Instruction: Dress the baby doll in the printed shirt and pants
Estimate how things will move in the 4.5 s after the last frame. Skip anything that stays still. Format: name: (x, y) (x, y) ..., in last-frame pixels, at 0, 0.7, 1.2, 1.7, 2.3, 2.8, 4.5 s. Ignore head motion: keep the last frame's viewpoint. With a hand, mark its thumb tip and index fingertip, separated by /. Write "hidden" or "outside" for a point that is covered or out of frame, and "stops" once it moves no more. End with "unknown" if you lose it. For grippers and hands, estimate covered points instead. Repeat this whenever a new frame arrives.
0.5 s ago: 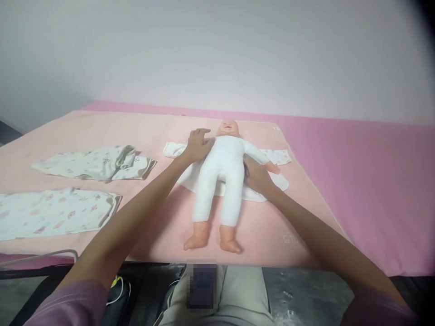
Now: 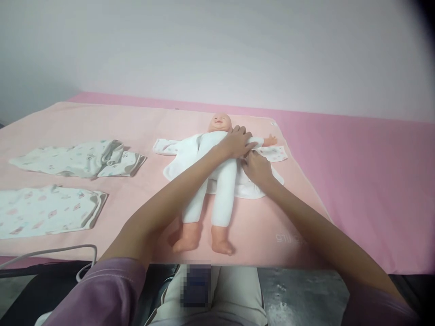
white printed baby shirt: (242, 173) (244, 166) (242, 167) (241, 164) (241, 161) (214, 156) (242, 158)
left hand: (257, 143)/(251, 142) (251, 146)/(244, 145) (216, 128)/(226, 127) (176, 149)/(178, 139) (177, 148)/(171, 154) (192, 183)/(192, 173) (181, 127)/(182, 132)
right hand: (243, 159)/(244, 158) (259, 140)/(263, 145) (240, 144)/(242, 154) (257, 156)/(255, 148) (254, 154)/(256, 158) (231, 183)/(231, 175) (262, 162)/(274, 173)

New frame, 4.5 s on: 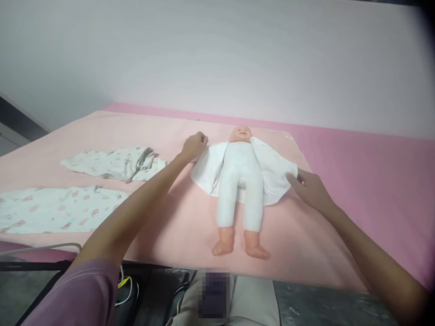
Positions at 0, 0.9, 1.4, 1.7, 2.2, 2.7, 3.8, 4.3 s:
dark smartphone: (214, 296) (214, 296) (214, 296) (214, 296) (214, 296) (214, 296) (214, 296) (219, 283)
left hand: (206, 138)/(206, 142) (192, 147)/(187, 147) (218, 143)/(216, 146) (224, 141)/(220, 147) (221, 137)/(220, 140) (201, 160)/(199, 154) (183, 291)/(188, 284) (206, 277)/(209, 271)
right hand: (287, 175)/(299, 186) (290, 157)/(296, 155) (268, 148)/(268, 154) (259, 147)/(264, 151) (262, 148)/(266, 153) (284, 170)/(290, 175) (255, 315)/(262, 309) (215, 304)/(233, 275)

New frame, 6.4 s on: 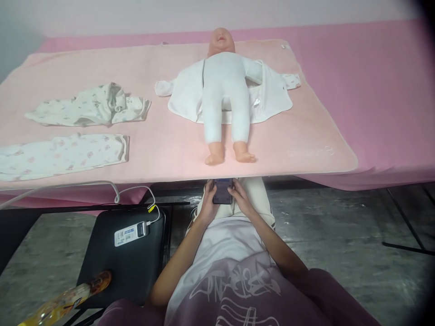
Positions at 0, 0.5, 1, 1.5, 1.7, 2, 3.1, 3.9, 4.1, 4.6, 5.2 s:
left hand: (215, 185)/(215, 179) (213, 184)/(215, 178) (217, 190)/(215, 179) (215, 186)/(214, 178) (217, 192)/(214, 178) (218, 192)/(215, 178) (217, 183)/(214, 178) (218, 189)/(216, 177) (214, 185)/(215, 178) (222, 191)/(215, 176) (216, 186)/(215, 178)

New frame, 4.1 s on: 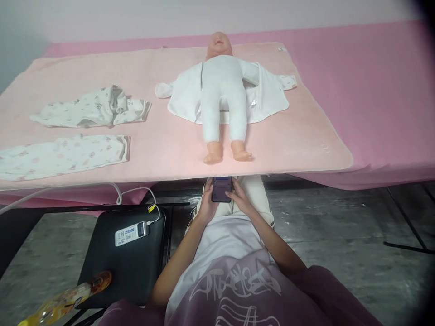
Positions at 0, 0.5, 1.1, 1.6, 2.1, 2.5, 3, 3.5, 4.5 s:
left hand: (213, 185)/(214, 177) (220, 190)/(214, 176) (215, 185)/(214, 178) (218, 189)/(215, 178) (214, 184)/(214, 178) (215, 184)/(214, 178) (217, 189)/(216, 178) (216, 188)/(215, 178) (208, 183)/(214, 178)

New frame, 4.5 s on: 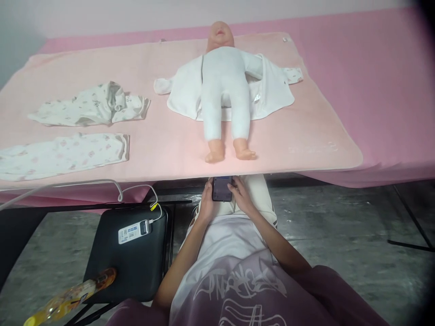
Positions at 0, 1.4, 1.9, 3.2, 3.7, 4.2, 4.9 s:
pink-printed baby pants: (61, 155) (61, 155) hidden outside (237, 26) (224, 28) outside
left hand: (210, 182)/(216, 176) (47, 152)/(33, 151) unknown
right hand: (229, 183)/(226, 178) (249, 194)/(246, 198) (249, 198)/(245, 203) outside unknown

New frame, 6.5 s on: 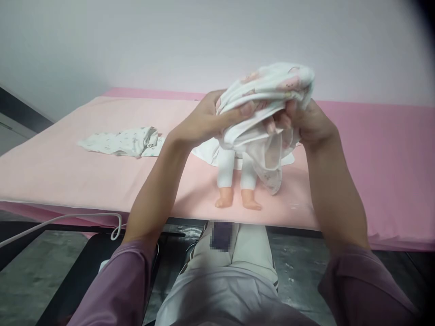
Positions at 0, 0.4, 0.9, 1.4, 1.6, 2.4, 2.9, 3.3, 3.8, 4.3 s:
pink-printed baby pants: (265, 113) (236, 178) (234, 204) (240, 191) (242, 189) (244, 186) (243, 187) (243, 184) (243, 187) (245, 190)
left hand: (249, 114)/(237, 119) (233, 182)/(230, 173) (217, 200)/(217, 202) (219, 183)/(215, 177) (220, 184)/(218, 173) (248, 181)/(244, 172) (245, 181)/(243, 172) (250, 173)/(246, 168) (245, 180)/(248, 167) (247, 180)/(252, 167)

